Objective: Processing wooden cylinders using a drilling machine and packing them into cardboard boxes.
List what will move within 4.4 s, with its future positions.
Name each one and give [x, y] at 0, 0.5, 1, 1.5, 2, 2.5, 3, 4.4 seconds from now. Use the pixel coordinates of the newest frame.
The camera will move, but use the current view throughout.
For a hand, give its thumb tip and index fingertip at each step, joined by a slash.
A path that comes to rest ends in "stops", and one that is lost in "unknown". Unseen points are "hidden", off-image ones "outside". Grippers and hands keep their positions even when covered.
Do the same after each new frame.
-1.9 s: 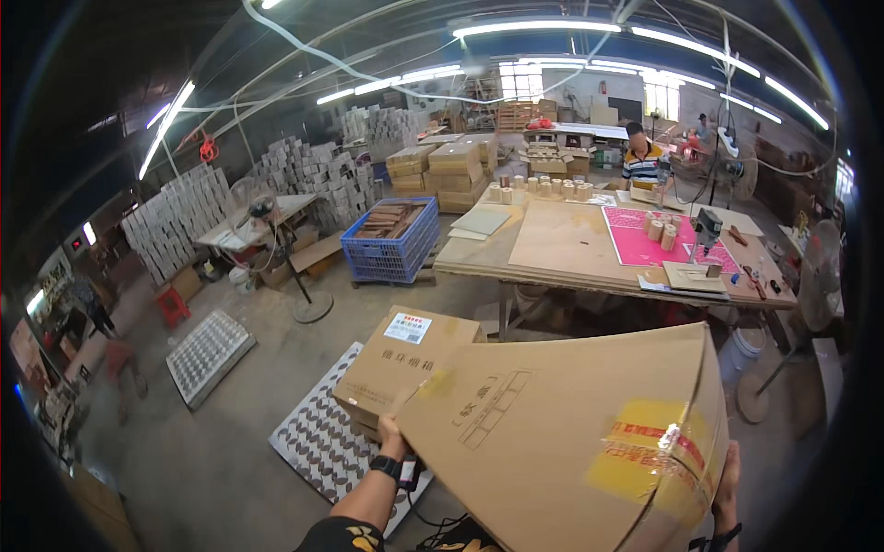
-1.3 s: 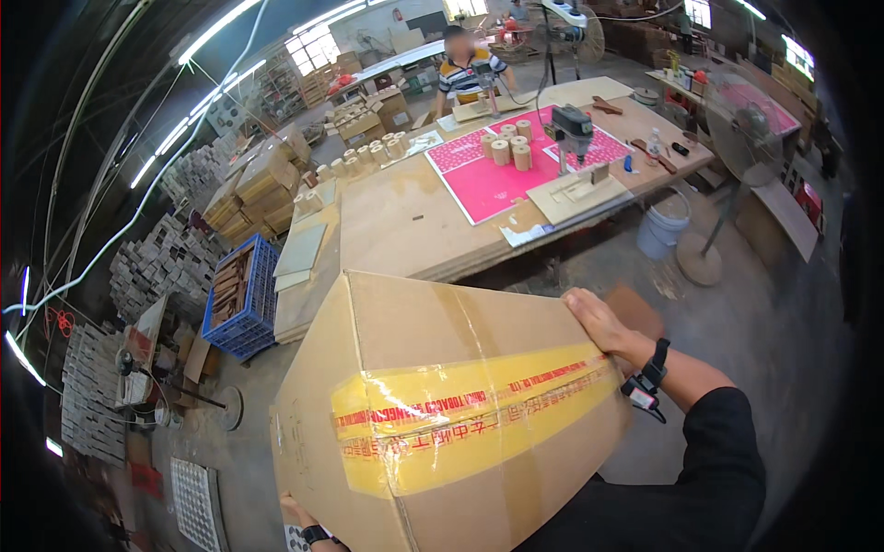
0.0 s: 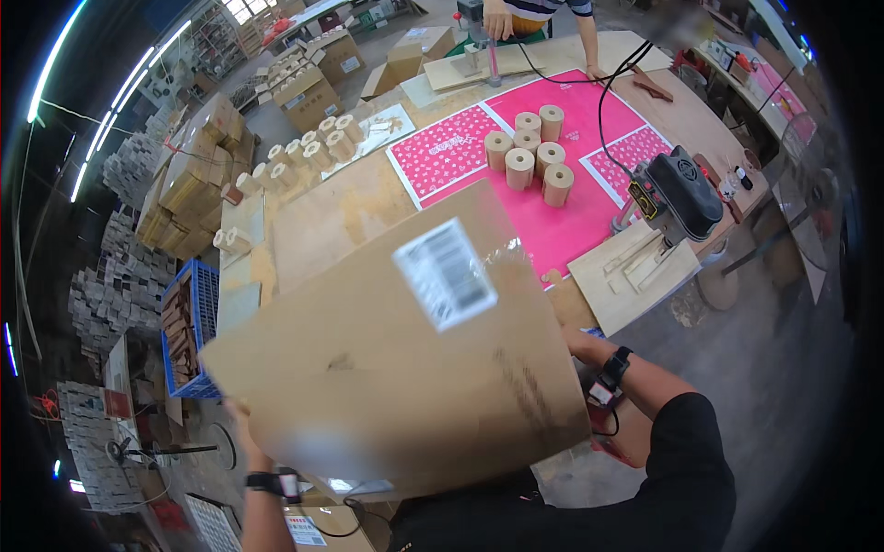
large cardboard box with yellow tape: [407, 352] [407, 313] [379, 328] [363, 337] [399, 363] [416, 353] [466, 253] [371, 373]
blue utility knife: [707, 211] [707, 211] [707, 211] [707, 211] [707, 211] [707, 211] [707, 211] [528, 288]
left hand: [227, 407]/[252, 411] [290, 405]/[308, 413] [274, 390]/[285, 392] [277, 406]/[285, 403] [311, 480]/[314, 477] [388, 433]/[360, 412] [544, 368]/[530, 354] [568, 393]/[559, 391]
right hand: [544, 319]/[528, 322] [570, 305]/[550, 311] [558, 353]/[533, 356] [532, 376]/[555, 345] [524, 363]/[541, 318] [662, 369]/[663, 361] [691, 226]/[696, 225] [529, 297]/[527, 294]

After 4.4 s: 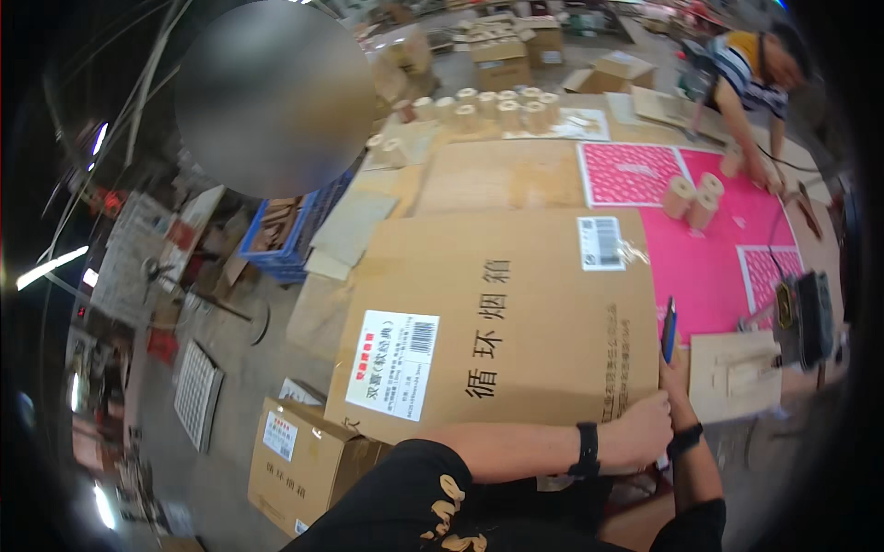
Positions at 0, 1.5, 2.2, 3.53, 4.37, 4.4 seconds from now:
large cardboard box with yellow tape: [497, 331] [563, 264] [560, 225] hidden [565, 264] [562, 270]
blue utility knife: [670, 331] [665, 190] [621, 133] [616, 172] [660, 157] [662, 165]
left hand: [646, 450]/[639, 444] [536, 331]/[501, 295] [548, 337]/[497, 303] unknown
right hand: [659, 342]/[654, 340] [645, 267]/[631, 245] [634, 224]/[620, 208] [595, 231]/[583, 222] [631, 208]/[630, 198] [631, 213]/[630, 202]

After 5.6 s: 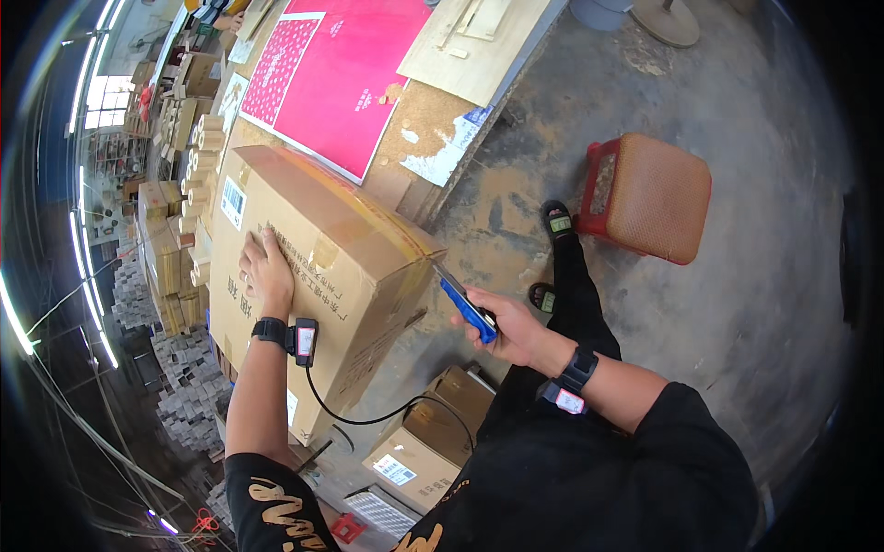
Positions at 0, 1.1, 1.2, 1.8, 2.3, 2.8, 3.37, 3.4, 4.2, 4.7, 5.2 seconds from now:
large cardboard box with yellow tape: [311, 276] [312, 276] [313, 276] [285, 265] [297, 240] [286, 230] [288, 231] [288, 232] [299, 248] [307, 264] [306, 269]
blue utility knife: [466, 305] [458, 313] [452, 317] [479, 205] [332, 174] [327, 177] [331, 176] [332, 175] [403, 208] [453, 242] [525, 254]
right hand: [474, 292]/[456, 288] [457, 297]/[443, 295] [452, 301]/[434, 300] [480, 217]/[467, 195] [321, 141]/[320, 145] [312, 138]/[308, 139] [314, 135]/[313, 138] [316, 136]/[315, 139] [391, 173]/[381, 170] [456, 224]/[445, 213] [542, 242]/[529, 241]

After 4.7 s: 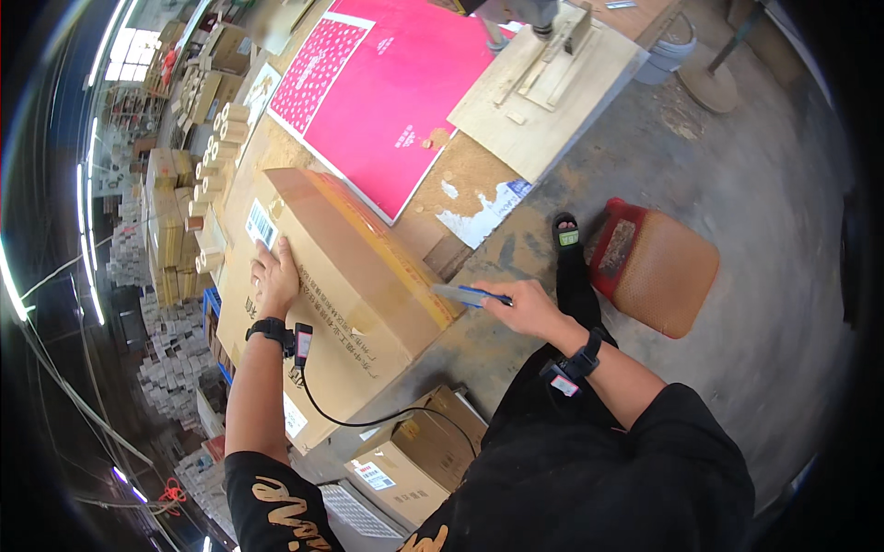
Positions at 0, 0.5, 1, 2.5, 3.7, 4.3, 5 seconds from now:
large cardboard box with yellow tape: [329, 297] [328, 302] [289, 328] hidden [323, 354] [321, 347] [329, 341]
blue utility knife: [472, 295] [536, 317] [635, 208] outside hidden hidden hidden
left hand: [282, 239]/[256, 242] [298, 248]/[268, 247] [367, 360]/[326, 330] [511, 152]/[494, 143] [424, 281]/[391, 270] [448, 300]/[419, 286] [388, 313]/[352, 327]
right hand: [486, 300]/[476, 284] [559, 329]/[546, 321] [679, 239]/[649, 208] [644, 181]/[640, 181] [563, 182]/[548, 185] [439, 258]/[431, 252] [448, 262]/[416, 257]

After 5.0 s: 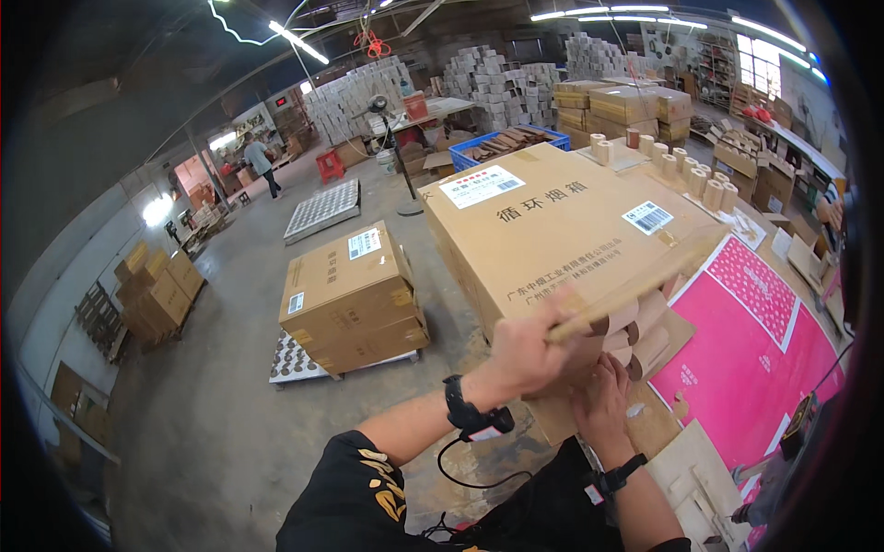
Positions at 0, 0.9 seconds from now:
left hand: [574, 329]/[570, 290] [581, 342]/[567, 261]
right hand: [579, 393]/[597, 365] [643, 319]/[657, 290]

